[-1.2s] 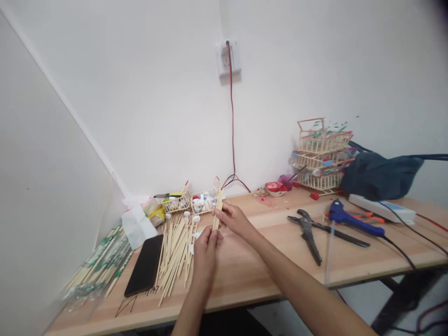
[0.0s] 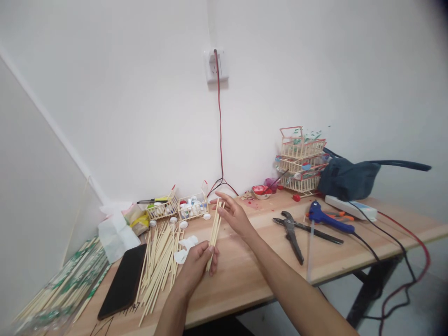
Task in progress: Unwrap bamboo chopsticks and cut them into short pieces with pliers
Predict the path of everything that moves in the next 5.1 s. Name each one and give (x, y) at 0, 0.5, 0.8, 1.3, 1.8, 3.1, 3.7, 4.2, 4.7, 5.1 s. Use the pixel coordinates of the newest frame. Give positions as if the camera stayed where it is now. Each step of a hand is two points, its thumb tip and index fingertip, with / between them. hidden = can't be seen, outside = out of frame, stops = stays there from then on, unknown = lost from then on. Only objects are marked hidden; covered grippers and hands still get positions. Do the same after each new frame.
bamboo chopsticks: (214, 233) (215, 235) (215, 235) (213, 235) (213, 237) (214, 236) (204, 238) (196, 238) (195, 222) (202, 226)
left hand: (215, 245)/(218, 255) (215, 247)/(220, 255) (214, 246)/(219, 254) (213, 245)/(218, 252) (214, 248)/(217, 256) (215, 246)/(217, 257) (202, 247)/(194, 263) (187, 236)/(187, 238) (198, 218)/(200, 221) (205, 216)/(205, 224)
right hand: (218, 208)/(216, 194) (220, 207)/(215, 200) (219, 208)/(213, 201) (216, 211)/(212, 198) (217, 211)/(211, 203) (217, 210)/(212, 203) (216, 215)/(210, 214) (209, 243)/(213, 254) (202, 230)/(203, 244) (204, 226)/(208, 236)

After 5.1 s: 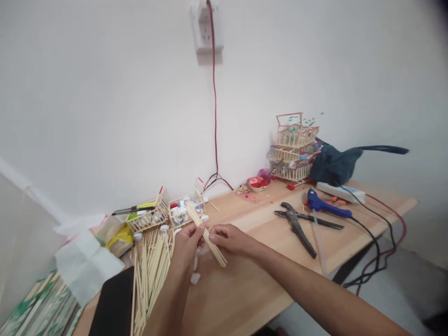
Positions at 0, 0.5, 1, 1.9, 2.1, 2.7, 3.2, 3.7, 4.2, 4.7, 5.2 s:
bamboo chopsticks: (206, 236) (209, 239) (210, 242) (213, 243) (214, 232) (214, 221) (210, 220) (214, 239) (204, 239) (203, 237) (202, 235)
left hand: (209, 224)/(208, 232) (209, 229)/(208, 241) (212, 230)/(211, 238) (162, 250)/(157, 250) (165, 239)/(160, 242) (219, 218)/(220, 227) (215, 220)/(212, 236) (216, 224)/(215, 232) (204, 222)/(205, 225) stops
right hand: (209, 237)/(213, 247) (209, 240)/(215, 244) (211, 244)/(215, 247) (213, 243)/(216, 245) (214, 236)/(218, 237) (215, 228)/(214, 233) (211, 233)/(212, 242) (211, 245)/(213, 255) (213, 278)/(202, 233) (209, 274)/(202, 267) (211, 273)/(204, 266)

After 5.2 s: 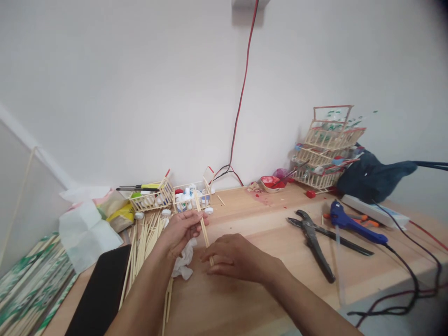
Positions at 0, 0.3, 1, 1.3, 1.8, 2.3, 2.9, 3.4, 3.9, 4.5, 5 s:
bamboo chopsticks: (204, 230) (214, 241) (225, 255) (227, 245) (230, 235) (227, 237) (223, 238) (211, 234) (196, 200) stops
left hand: (207, 215)/(206, 218) (220, 225)/(219, 232) (234, 238)/(232, 253) (228, 225)/(234, 235) (226, 224)/(230, 229) (234, 230)/(236, 232) (234, 227)/(231, 237) (221, 227)/(221, 236) (227, 226)/(234, 224) (227, 230)/(233, 232) (218, 221)/(224, 223)
right hand: (208, 274)/(201, 263) (229, 216)/(225, 216) (223, 225)/(231, 232) (229, 217)/(234, 226) (235, 209)/(240, 219) (231, 213)/(236, 223) (226, 218)/(230, 225) (221, 225)/(220, 229) (218, 196)/(218, 199) (213, 196)/(213, 199) (214, 195)/(213, 198)

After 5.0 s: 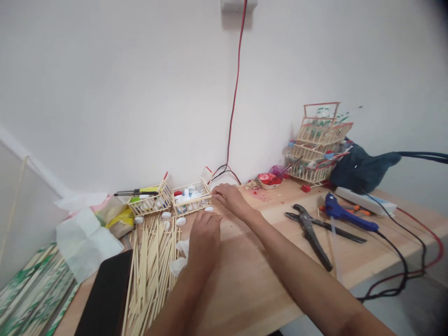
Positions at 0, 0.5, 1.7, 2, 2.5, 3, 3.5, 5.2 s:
bamboo chopsticks: (194, 201) (195, 213) (209, 232) (212, 223) (210, 222) (215, 222) hidden (216, 223)
black cutting pliers: (306, 224) (306, 224) (306, 224) (306, 224) (306, 224) (306, 224) (306, 224) (298, 230)
left hand: (219, 220)/(225, 222) (206, 213)/(208, 210) (219, 224)/(219, 233) (221, 220)/(220, 230) (219, 216)/(215, 222) (223, 219)/(217, 227) unknown
right hand: (213, 195)/(212, 198) (215, 211)/(215, 214) (233, 202)/(228, 195) (324, 186)/(317, 197) (336, 230)/(342, 241) (362, 248)/(349, 243) (428, 248)/(402, 247) (319, 253)/(309, 223)

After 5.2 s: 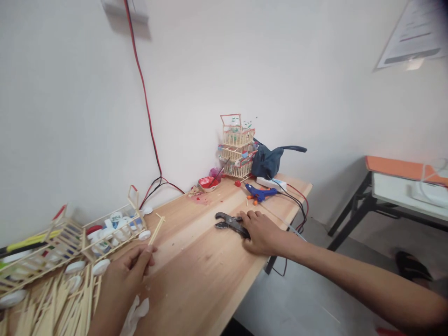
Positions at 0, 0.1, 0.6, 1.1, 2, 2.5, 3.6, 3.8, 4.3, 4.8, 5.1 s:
bamboo chopsticks: (146, 255) (132, 250) (135, 266) (139, 262) (140, 273) (140, 262) (149, 254) (150, 253) (149, 257) (151, 252) (152, 245)
single bamboo chopstick: hidden hidden hidden hidden hidden outside (169, 289) stops
black cutting pliers: (235, 225) (234, 224) (189, 236) (173, 243) (177, 244) (177, 230) (180, 234) (180, 233) (179, 233) (181, 232) (176, 232)
left hand: (155, 246)/(153, 254) (140, 242)/(141, 243) (145, 243)/(152, 249) (151, 246)/(155, 253) (153, 244)/(158, 260) (143, 246)/(149, 259) (154, 246)/(160, 248) (154, 246)/(161, 247) (154, 247)/(161, 248) (155, 242)/(160, 248) (153, 242)/(158, 247)
right hand: (248, 241)/(240, 216) (248, 237)/(241, 219) (190, 252)/(197, 257) (174, 260)/(186, 256) (173, 259)/(188, 258) (175, 241)/(189, 244) (179, 246)/(193, 246) (179, 246)/(190, 248) (179, 245)/(194, 253) (177, 244)/(192, 250) (177, 247)/(192, 248)

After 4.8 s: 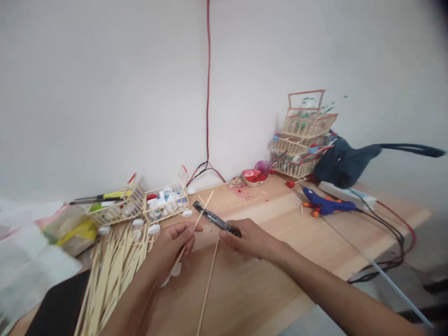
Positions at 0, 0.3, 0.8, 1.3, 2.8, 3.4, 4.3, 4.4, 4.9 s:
bamboo chopsticks: (191, 233) (192, 227) (191, 226) (192, 227) (193, 226) (194, 228) (194, 224) (193, 224) (195, 217)
left hand: (196, 226)/(199, 232) (195, 225)/(196, 230) (193, 225)/(196, 231) (199, 224)/(200, 230) (194, 226)/(201, 226) (195, 226)/(200, 226) (196, 225)/(199, 224) (196, 225)/(199, 225) (175, 214)/(189, 220)

